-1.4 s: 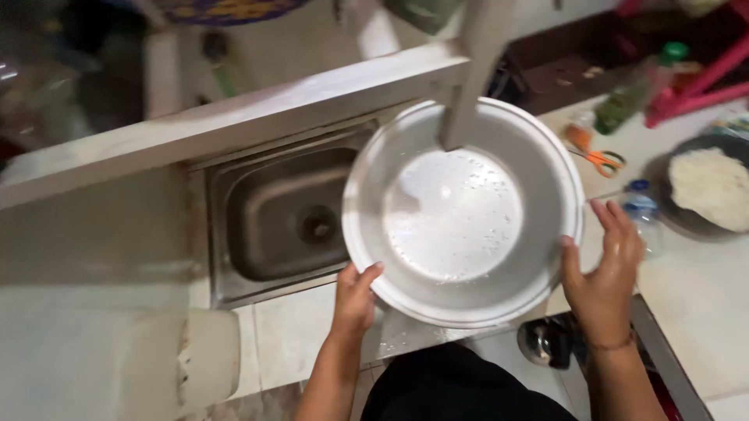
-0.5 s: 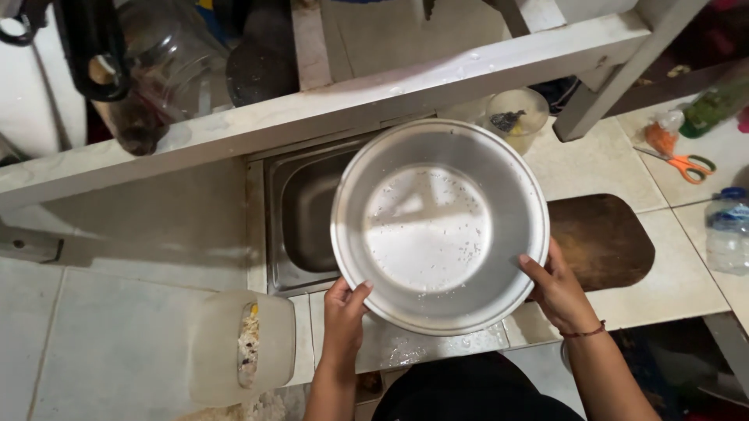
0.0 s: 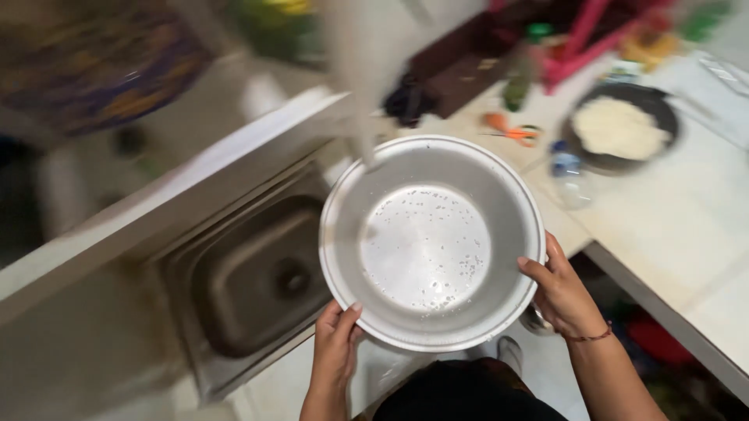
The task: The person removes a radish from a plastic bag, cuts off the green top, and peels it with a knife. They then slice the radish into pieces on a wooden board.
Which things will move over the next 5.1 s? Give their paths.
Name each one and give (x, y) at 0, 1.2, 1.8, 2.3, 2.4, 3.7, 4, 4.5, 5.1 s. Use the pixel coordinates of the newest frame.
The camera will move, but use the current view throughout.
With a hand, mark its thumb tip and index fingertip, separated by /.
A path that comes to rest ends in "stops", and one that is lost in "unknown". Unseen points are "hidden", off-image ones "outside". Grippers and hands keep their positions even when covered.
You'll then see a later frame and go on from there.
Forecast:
large metal basin: (432, 243) outside outside stops
blue plastic bag: hidden outside outside outside outside (707, 187) (677, 188) (663, 206) (669, 207)
long white radish: hidden hidden hidden hidden hidden hidden hidden (699, 231) (727, 235)
left hand: (357, 303)/(363, 292) (500, 323)/(509, 322) outside outside outside (665, 239)/(666, 166) (731, 255)/(732, 244) (659, 249)/(695, 209) (674, 252)/(720, 192)
right hand: (520, 259)/(523, 225) outside outside outside outside (725, 212)/(731, 180) outside/(747, 163) (747, 254)/outside (747, 258)/outside

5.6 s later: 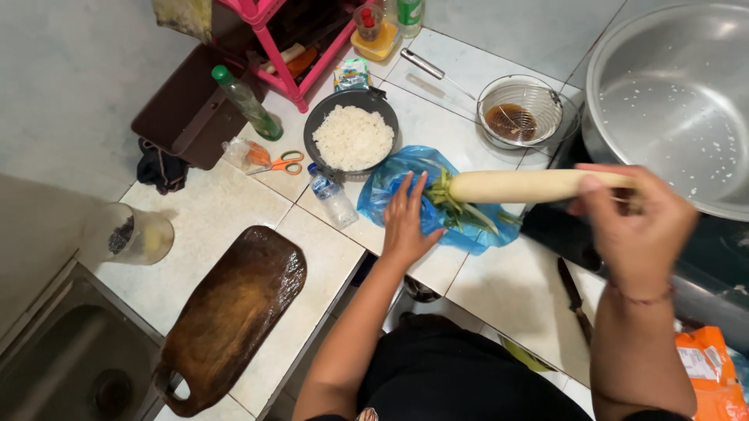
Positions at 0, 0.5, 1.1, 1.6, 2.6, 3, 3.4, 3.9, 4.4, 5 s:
long white radish: (527, 186) (425, 222) (324, 250) (243, 307) (238, 307) (238, 307) (238, 303) (241, 307) (240, 310) (235, 318)
dark-bladed kitchen knife: (576, 302) (571, 283) (569, 275) (358, 249) (231, 263) (228, 262) (223, 260) (229, 257) (272, 261) (275, 214)
green radish top: (440, 189) (348, 207) (271, 249) (267, 246) (256, 250) (256, 250) (254, 248) (263, 247) (263, 247) (236, 224)
left hand: (446, 234)/(422, 174) (398, 217)/(399, 207) (316, 251)/(299, 242) (263, 283)/(233, 268) (248, 282)/(223, 272) (247, 280)/(223, 271) (247, 279)/(224, 269) (252, 280)/(229, 270) (264, 278)/(221, 261) (244, 237)/(228, 224)
right hand: (588, 177)/(584, 174) (502, 257)/(498, 229) (572, 283)/(569, 271) (400, 251)/(388, 240) (266, 269)/(250, 253) (269, 274)/(248, 256) (273, 274)/(248, 258) (271, 272)/(249, 259) (310, 269)/(292, 255) (301, 230)/(294, 207)

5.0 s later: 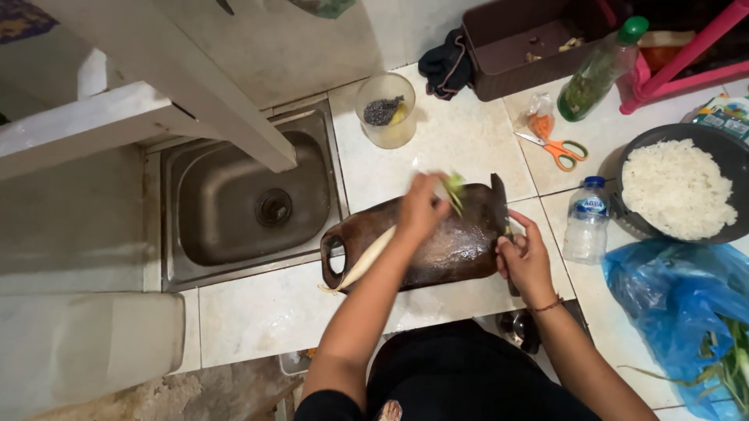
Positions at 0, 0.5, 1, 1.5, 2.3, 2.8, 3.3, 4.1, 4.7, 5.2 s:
long white radish: (377, 251) (377, 251) (377, 251) (451, 229) (448, 232) (449, 234) (450, 232) (451, 232) (488, 220) (501, 210)
dark-bladed kitchen knife: (506, 222) (496, 221) (530, 204) (518, 233) (488, 238) (500, 258) (477, 247) (482, 255) (521, 220) (507, 236)
dark wooden cutting board: (417, 239) (410, 239) (443, 224) (476, 224) stops
green radish top: (452, 191) (390, 171) stops
left hand: (443, 201)/(442, 181) (322, 232)/(313, 233) (373, 219)/(355, 211) (450, 244)/(440, 221) (449, 248)/(437, 225) (449, 247)/(438, 225) (450, 249)/(439, 225) (450, 249)/(439, 225) (487, 235)/(478, 212) (471, 234)/(467, 219)
right hand: (499, 240)/(507, 212) (494, 240)/(504, 214) (525, 221)/(542, 194) (519, 253)/(527, 228) (494, 260)/(507, 259) (506, 280)/(520, 281) (484, 274)/(499, 273) (492, 277)/(504, 275) (508, 225)/(501, 200) (512, 254)/(525, 259)

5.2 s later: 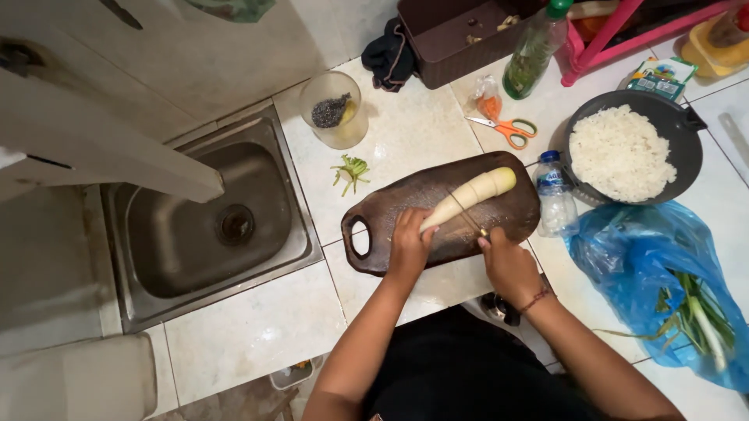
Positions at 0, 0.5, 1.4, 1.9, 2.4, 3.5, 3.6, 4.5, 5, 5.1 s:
dark-bladed kitchen knife: (474, 222) (471, 231) (451, 233) (479, 252) (416, 231) (352, 184) (354, 197) (390, 247) (387, 241) (387, 240)
tapered white radish tip: hidden hidden hidden (413, 210) (382, 226) (335, 227) (342, 227) (375, 216) stops
left hand: (437, 226)/(431, 212) (434, 226)/(430, 212) (425, 232)/(423, 219) (417, 223)/(409, 202) (385, 233)/(379, 221) (323, 228)/(334, 217) (329, 224)/(343, 216) (354, 209)/(378, 212) stops
right hand: (481, 240)/(494, 242) (478, 248)/(491, 249) (459, 250)/(470, 252) (491, 280)/(492, 258) (422, 247)/(419, 209) (361, 187)/(343, 167) (374, 213)/(355, 187) (412, 258)/(389, 229) (406, 253)/(386, 225) (405, 253)/(385, 224)

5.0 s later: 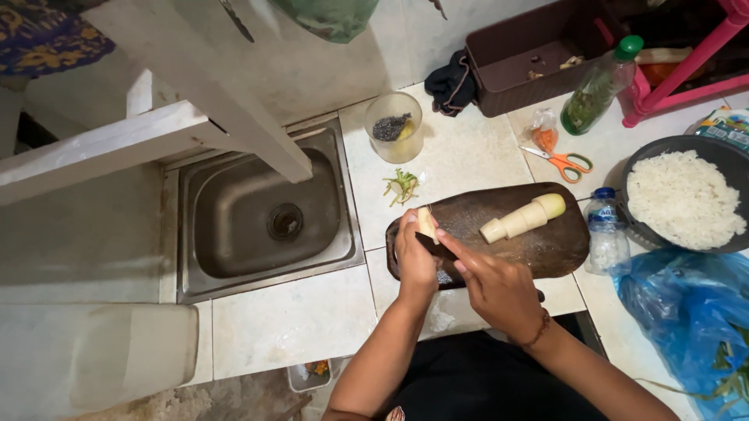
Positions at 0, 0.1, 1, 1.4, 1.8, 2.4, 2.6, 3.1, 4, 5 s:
dark-bladed kitchen knife: (440, 250) (440, 249) (441, 238) (429, 205) (422, 178) (420, 240) (421, 238) (422, 225) (418, 211) (419, 233)
tapered white radish tip: (426, 223) (425, 224) (434, 232) (436, 233) (397, 217) (403, 216) (404, 215) (414, 220) (423, 226) (403, 209)
left hand: (407, 218)/(429, 222) (408, 216)/(431, 222) (415, 222)/(439, 219) (419, 221)/(442, 226) (379, 206)/(399, 207) (385, 209)/(403, 208) (389, 208)/(404, 208) (394, 208)/(414, 209) (403, 209)/(422, 210) (380, 199)/(404, 199)
right hand: (456, 265)/(442, 235) (455, 264)/(441, 233) (460, 254)/(441, 225) (450, 222)/(434, 194) (437, 198)/(406, 174) (440, 257)/(421, 225) (441, 256)/(421, 223) (441, 242)/(421, 212) (438, 226)/(417, 197) (439, 247)/(420, 212)

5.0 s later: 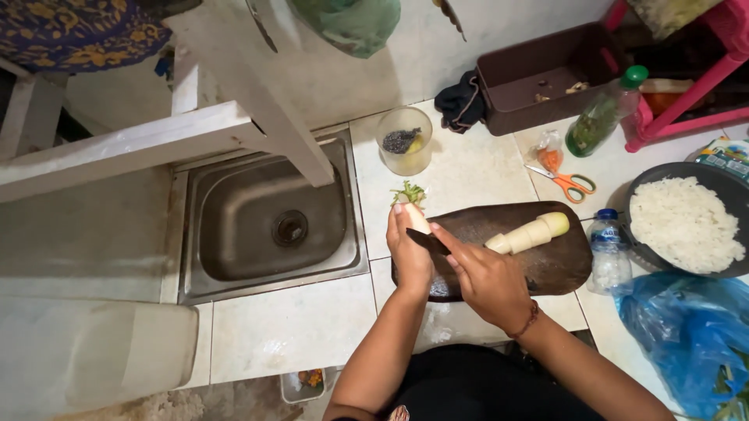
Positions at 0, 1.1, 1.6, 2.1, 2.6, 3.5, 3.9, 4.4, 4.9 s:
dark-bladed kitchen knife: (432, 243) (430, 222) (426, 218) (420, 188) (424, 242) (424, 232) (432, 233) (431, 228) (425, 184)
tapered white radish tip: (417, 220) (433, 236) (432, 233) (402, 225) (406, 218) (417, 220) (423, 225) (427, 231) (417, 227)
left hand: (395, 208)/(418, 211) (415, 216)/(432, 219) (412, 214)/(432, 221) (382, 212)/(402, 218) (388, 209)/(403, 208) (403, 209)/(417, 213) (405, 211)/(421, 205) (413, 216)/(426, 211) (394, 211)/(417, 219)
right hand: (450, 259)/(435, 223) (449, 239)/(430, 210) (449, 233)/(427, 204) (441, 213)/(420, 177) (442, 259)/(425, 226) (445, 246)/(427, 216) (453, 249)/(432, 220) (452, 245)/(431, 217) (446, 207)/(430, 180)

